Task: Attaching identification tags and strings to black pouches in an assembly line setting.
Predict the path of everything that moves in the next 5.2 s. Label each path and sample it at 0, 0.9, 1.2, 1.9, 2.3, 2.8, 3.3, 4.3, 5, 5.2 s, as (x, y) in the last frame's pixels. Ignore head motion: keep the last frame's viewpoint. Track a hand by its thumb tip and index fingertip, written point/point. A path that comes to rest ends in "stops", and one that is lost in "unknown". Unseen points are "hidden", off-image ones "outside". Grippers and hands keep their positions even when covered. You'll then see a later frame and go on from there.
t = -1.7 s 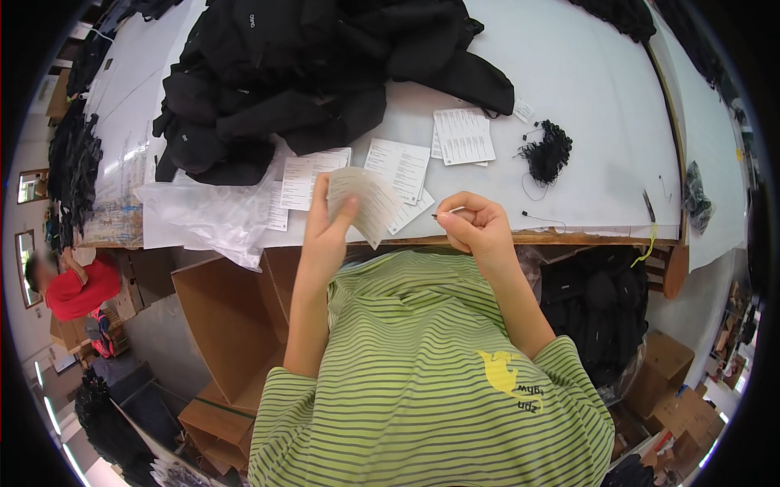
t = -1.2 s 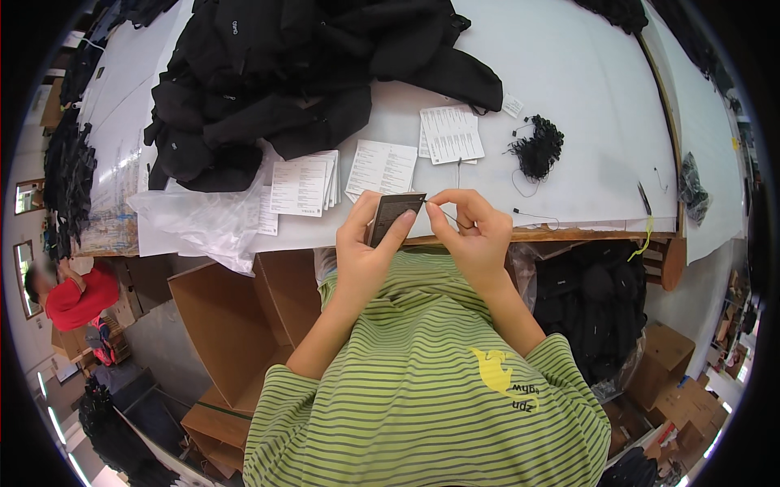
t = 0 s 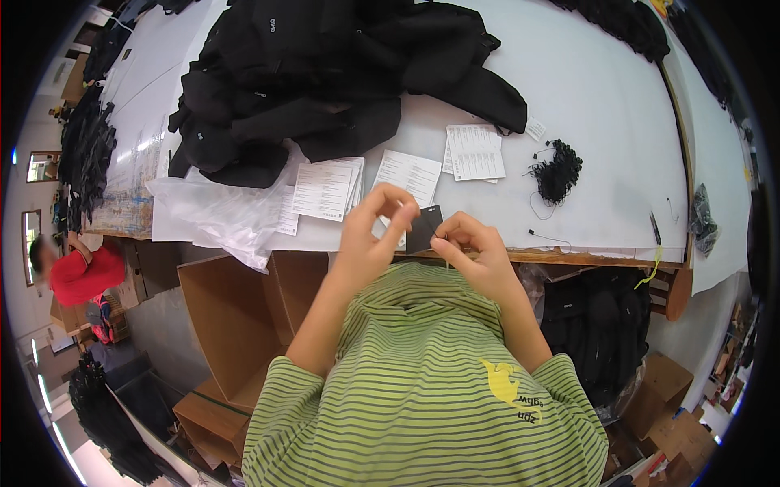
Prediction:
black folded hang tag: (423, 229) (470, 239) (451, 231) (447, 251) (446, 235) (443, 245) (440, 245) (516, 237) (497, 196) (490, 205)
black tag string: (431, 229) (477, 236) (454, 236) (436, 227) (455, 225) (446, 239) (444, 239) (513, 244) (528, 211) (510, 213)
black zip pouch: (286, 122) (431, 186) (430, 187) (425, 178) (427, 183) (429, 189) (429, 190) (457, 191) (445, 165) (444, 173)
left hand: (404, 209)/(404, 206) (393, 226)/(412, 209) (403, 254)/(413, 236) (419, 234)/(416, 226) (422, 234)/(419, 230) (438, 251)/(433, 250) (434, 251)/(429, 251) (447, 178)/(465, 168) (420, 178)/(423, 165) (426, 184)/(427, 173)
right hand: (435, 244)/(442, 244) (476, 248)/(481, 248) (457, 242)/(462, 239) (445, 242)/(449, 229) (478, 230)/(481, 218) (458, 239)/(455, 224) (454, 240)/(451, 225) (536, 244)/(544, 241) (552, 222)/(555, 223) (547, 222)/(547, 215)

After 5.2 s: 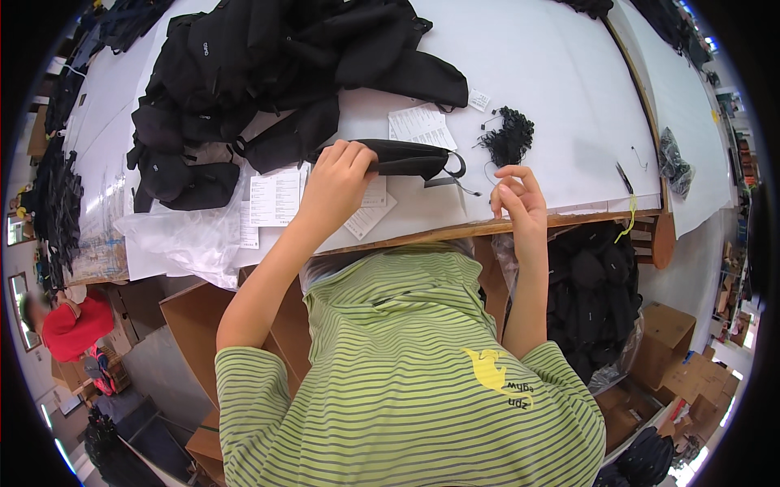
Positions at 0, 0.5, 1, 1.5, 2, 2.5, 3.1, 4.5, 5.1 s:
black folded hang tag: (441, 183) (448, 192) (517, 186) (555, 169) (521, 157) hidden hidden hidden hidden
black tag string: (463, 186) (471, 188) (483, 160) (498, 201) (494, 220) hidden hidden hidden hidden
black zip pouch: (388, 158) (392, 164) (399, 169) (397, 229) (414, 256) (414, 238) (420, 240) (376, 163) (412, 208)
left hand: (373, 173)/(371, 162) (377, 179)/(374, 169) (375, 185)/(369, 171) (372, 240)/(363, 228) (400, 279)/(396, 263) (408, 251)/(413, 236) (410, 98)/(411, 76) (364, 162)/(363, 149) (417, 210)/(413, 187)
right hand: (501, 187)/(501, 180) (446, 205)/(460, 172) (498, 201)/(508, 173) (563, 168)/(551, 165) (535, 151)/(521, 155) (430, 247)/(439, 239) (449, 271)/(462, 260) (443, 184)/(443, 191) (462, 156)/(472, 148)

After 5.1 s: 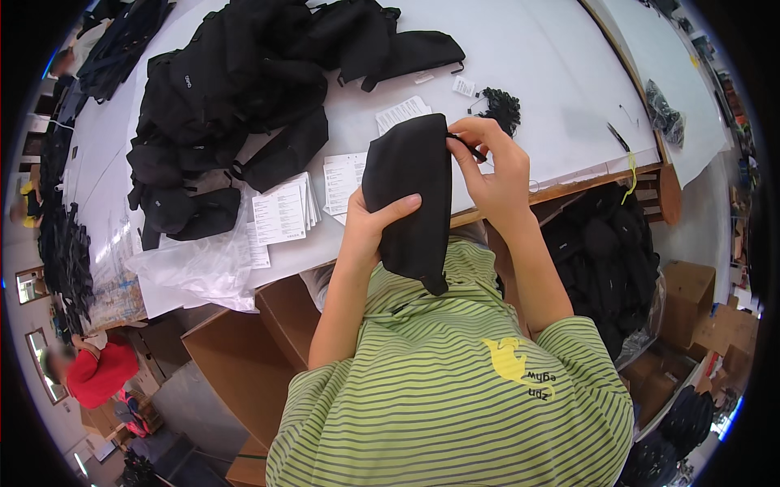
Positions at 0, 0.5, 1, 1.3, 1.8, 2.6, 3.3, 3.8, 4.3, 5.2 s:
black zip pouch: (411, 197) (413, 209) (385, 197) (348, 192) (349, 191) (385, 165) (472, 49) (492, 44) stops
black zip pouch: (207, 213) (207, 213) (207, 213) (207, 213) (207, 213) (207, 213) (207, 213) (207, 213) (190, 196) (202, 198)
left hand: (417, 199)/(410, 179) (419, 203)/(415, 184) (380, 181)/(383, 172) (331, 179)/(348, 170) (344, 180)/(346, 168) (334, 182)/(347, 162) (248, 216)/(250, 207) (207, 241)/(204, 230) (196, 204)/(188, 198) (199, 220)/(189, 221)
right hand: (450, 138)/(458, 128) (458, 143)/(460, 137) (416, 209)/(417, 202) (400, 257)/(400, 250) (400, 255)/(399, 248) (422, 206)/(421, 167) (511, 84)/(515, 76) (527, 66)/(534, 54) (579, 130)/(584, 118) (576, 134)/(573, 126)

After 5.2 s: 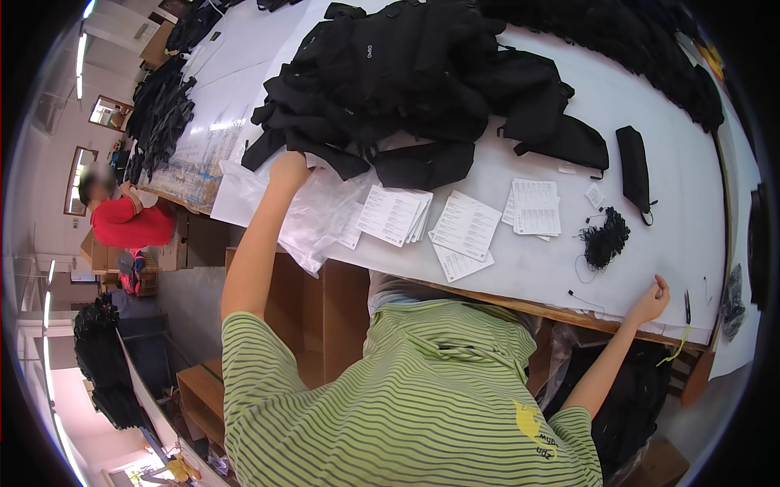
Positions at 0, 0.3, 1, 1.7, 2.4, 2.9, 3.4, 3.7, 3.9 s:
black folded hang tag: hidden hidden hidden hidden (475, 230) (469, 224) (466, 224) (462, 239) (468, 249)
black tag string: (586, 302) (586, 302) (586, 302) (586, 302) (586, 302) (582, 302) (578, 291) (546, 260) (530, 258)
handful of small white sachets: hidden hidden hidden (269, 170) (521, 177) (515, 178) stops
left hand: (311, 168)/(301, 163) (328, 162)/(323, 148) (342, 188)/(337, 166) (279, 160)/(270, 168) (515, 195)/(505, 160) (462, 229)/(450, 186) (458, 217)/(451, 208) (476, 243)/(462, 224) (482, 260)/(470, 232)
right hand: (657, 284)/(659, 276) (657, 286)/(657, 279) (657, 285)/(655, 278) (657, 286)/(655, 281) (657, 283)/(658, 277) (575, 303)/(583, 305) (587, 276)/(588, 282) (584, 275)/(589, 271) (532, 265)/(538, 258)

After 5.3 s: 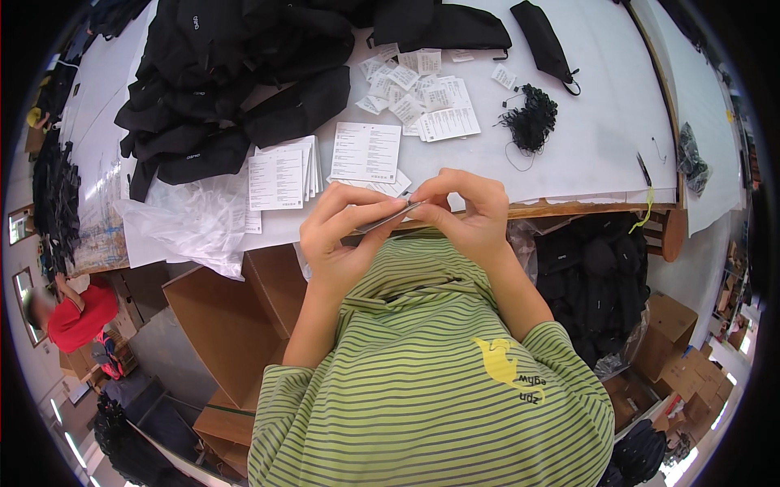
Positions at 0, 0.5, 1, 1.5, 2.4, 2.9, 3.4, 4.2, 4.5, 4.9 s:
black folded hang tag: (384, 219) (386, 250) (379, 214) (406, 204) (410, 204) (430, 192) (454, 197) (414, 213) (431, 215) (425, 214)
black tag string: (414, 202) (404, 220) (393, 199) (424, 188) (421, 198) (442, 187) (430, 177) (429, 185) (432, 191) (426, 191)
black zip pouch: (200, 27) (200, 27) (200, 27) (200, 27) (359, 66) (355, 81) (378, 111) (372, 133) stops
black zip pouch: hidden hidden hidden hidden (355, 122) (310, 133) stops
left hand: (394, 215)/(395, 199) (393, 221)/(393, 220) (381, 189)/(382, 189) (232, 26)/(243, 41) (290, 123)/(319, 94) (413, 135)/(442, 122) (411, 189)/(401, 178) (390, 197)/(394, 190) (414, 204)/(412, 196) (414, 205)/(410, 197)
right hand: (409, 208)/(414, 194) (401, 228)/(407, 216) (397, 216)/(403, 215) (422, 208)/(425, 206) (423, 213)/(425, 213) (444, 204)/(444, 203) (431, 186)/(436, 180) (447, 190)/(450, 183) (442, 185)/(444, 187) (435, 189)/(432, 187)

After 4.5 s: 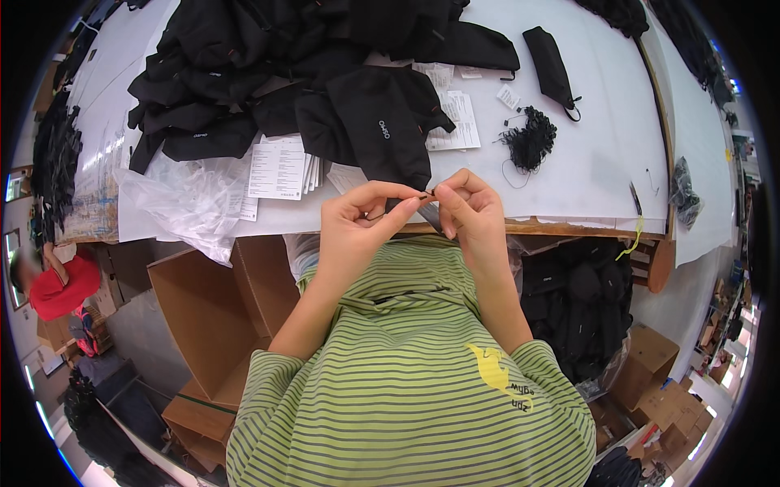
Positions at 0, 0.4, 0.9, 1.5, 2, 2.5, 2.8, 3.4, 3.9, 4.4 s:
black folded hang tag: (427, 214) (421, 213) (423, 215) (422, 213) (410, 219) (440, 263) (434, 265) (449, 266) (457, 266) (490, 232)
black zip pouch: (381, 127) (381, 127) (380, 130) (376, 134) (390, 135) (391, 198) (391, 203) (383, 230) (364, 242) (343, 250)
left hand: (411, 203)/(410, 195) (411, 205)/(407, 197) (411, 206)/(408, 198) (422, 233)/(418, 224) (382, 191)/(395, 169) (367, 204)/(380, 188) (368, 215)/(378, 196) (370, 283)/(376, 264) (349, 262)/(348, 251) (328, 259)/(330, 249)
right hand: (439, 188)/(441, 191) (433, 191)/(429, 190) (431, 191)/(428, 190) (401, 179)/(410, 163) (421, 161)/(425, 152) (429, 201)/(432, 189) (430, 208)/(431, 198) (411, 204)/(405, 178) (444, 243)/(448, 247) (494, 246)/(489, 213)

